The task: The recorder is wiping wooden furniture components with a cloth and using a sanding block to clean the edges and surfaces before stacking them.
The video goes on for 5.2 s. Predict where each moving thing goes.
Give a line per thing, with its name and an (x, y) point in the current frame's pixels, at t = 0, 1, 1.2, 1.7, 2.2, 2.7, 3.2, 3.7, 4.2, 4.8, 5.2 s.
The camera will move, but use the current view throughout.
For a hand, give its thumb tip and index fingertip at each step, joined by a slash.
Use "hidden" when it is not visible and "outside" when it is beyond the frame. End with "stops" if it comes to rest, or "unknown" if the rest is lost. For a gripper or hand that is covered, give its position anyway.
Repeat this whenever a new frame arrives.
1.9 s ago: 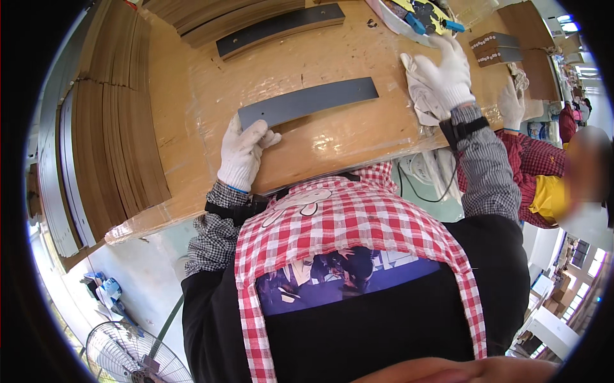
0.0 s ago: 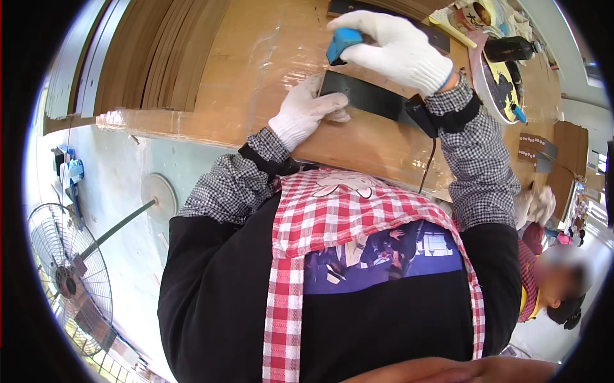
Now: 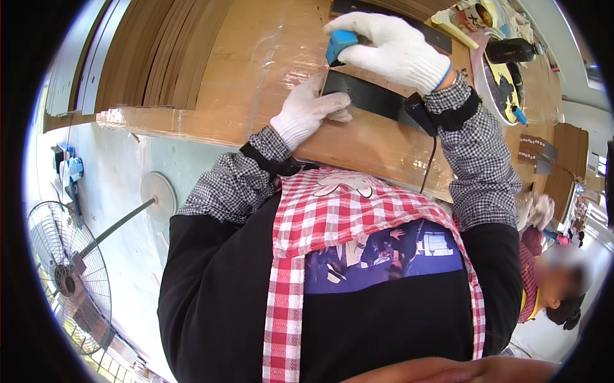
curved dark wooden slat: (377, 100) (395, 101) (397, 103) (386, 100) (389, 101) (386, 99) (419, 62) (437, 81) (450, 51) outside (137, 0)
blue sanding block: (340, 47) (422, 28) (491, 63) (501, 101) stops
left hand: (347, 97)/(343, 80) (327, 62)/(348, 76) (313, 53)/(344, 75) (304, 53)/(332, 73) (303, 51)/(337, 70) (312, 54)/(324, 69) (351, 37)/(384, 51) (365, 52)/(380, 60) (400, 130)/(398, 65) (107, 67)/(81, 57) (108, 48)/(102, 46)
right hand: (346, 49)/(335, 26) (432, 33)/(426, 13) (497, 64)/(495, 54) (494, 103)/(505, 93) (465, 119)/(475, 95) (456, 140)/(477, 116) (420, 115)/(424, 94) (471, 98)/(410, 76) (432, 79)/(391, 48) (357, 94)/(346, 76) (354, 98)/(344, 81)

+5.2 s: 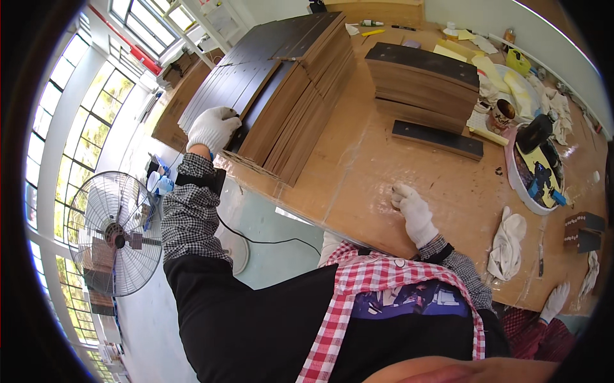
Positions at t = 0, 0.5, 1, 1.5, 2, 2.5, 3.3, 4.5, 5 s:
curved dark wooden slat: (257, 98) (268, 105) stops
curved dark wooden slat: (438, 137) (438, 137) (438, 138) (429, 168) (430, 193) (432, 192) (428, 200) (437, 203) (429, 201)
white wiping cloth: (507, 244) (507, 244) (505, 239) (509, 233) hidden hidden (477, 210) (397, 178) (490, 212)
left hand: (237, 121)/(232, 116) (340, 153)/(329, 127) (395, 144)/(389, 115) (388, 181)/(383, 152) (388, 208)/(391, 182) (390, 208)/(393, 185) (389, 195)/(391, 170) (385, 211)/(391, 189) (389, 196)/(394, 186)
right hand: (399, 201)/(394, 188) (404, 207)/(399, 196) (507, 230)/(524, 216) (501, 236)/(512, 227) (386, 197)/(389, 186) (392, 196)/(402, 189) (482, 207)/(492, 198) (386, 201)/(394, 196) (521, 224)/(536, 211)

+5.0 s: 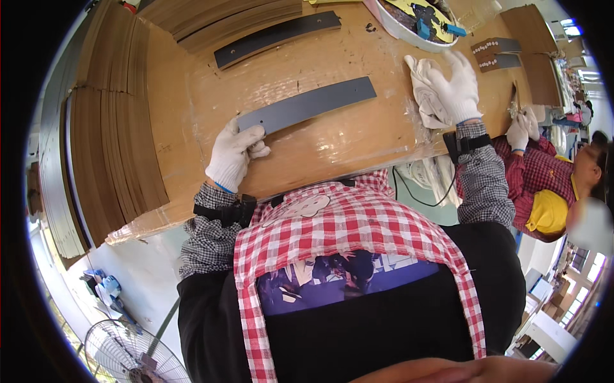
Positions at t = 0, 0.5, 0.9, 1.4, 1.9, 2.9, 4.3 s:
blue sanding block: (423, 28) (423, 17) (313, 78) (298, 86) (307, 79) (428, 33) (267, 49)
left hand: (257, 130)/(257, 114) (269, 133)/(259, 117) (269, 132)/(256, 116) (273, 131)/(266, 121) (273, 132)/(264, 118) (221, 111)/(253, 115) (275, 134)/(264, 107)
right hand: (428, 69)/(438, 51) (405, 19)/(415, 8) (319, 85)/(306, 64) (306, 93)/(295, 78) (313, 87)/(300, 71) (429, 43)/(428, 21) (276, 60)/(256, 43)

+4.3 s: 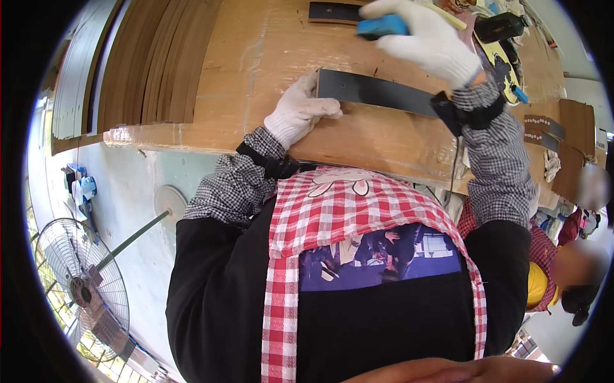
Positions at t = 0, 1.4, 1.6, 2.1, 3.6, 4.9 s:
curved dark wooden slat: (382, 92) (384, 89) (380, 84) (369, 44) (131, 33) (245, 32)
blue sanding block: (382, 27) (501, 83) stops
left hand: (340, 103)/(336, 75) (325, 95)/(327, 67) (319, 81)/(323, 71) (294, 49)/(313, 57) (117, 72)/(94, 74) (267, 66)/(232, 42)
right hand: (385, 40)/(370, 16) (486, 86)/(502, 68) (451, 97)/(464, 61) (407, 93)/(400, 103) (331, 106)/(328, 83) (329, 108)/(326, 89)

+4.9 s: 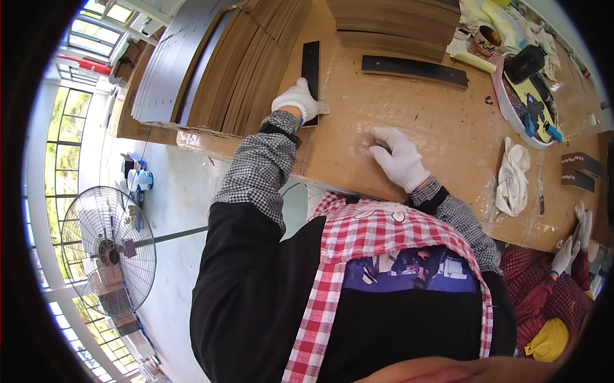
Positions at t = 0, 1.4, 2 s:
curved dark wooden slat: (311, 79) (196, 50) (216, 63)
left hand: (328, 109)/(300, 85) (195, 101)/(167, 71) (202, 87)/(190, 79)

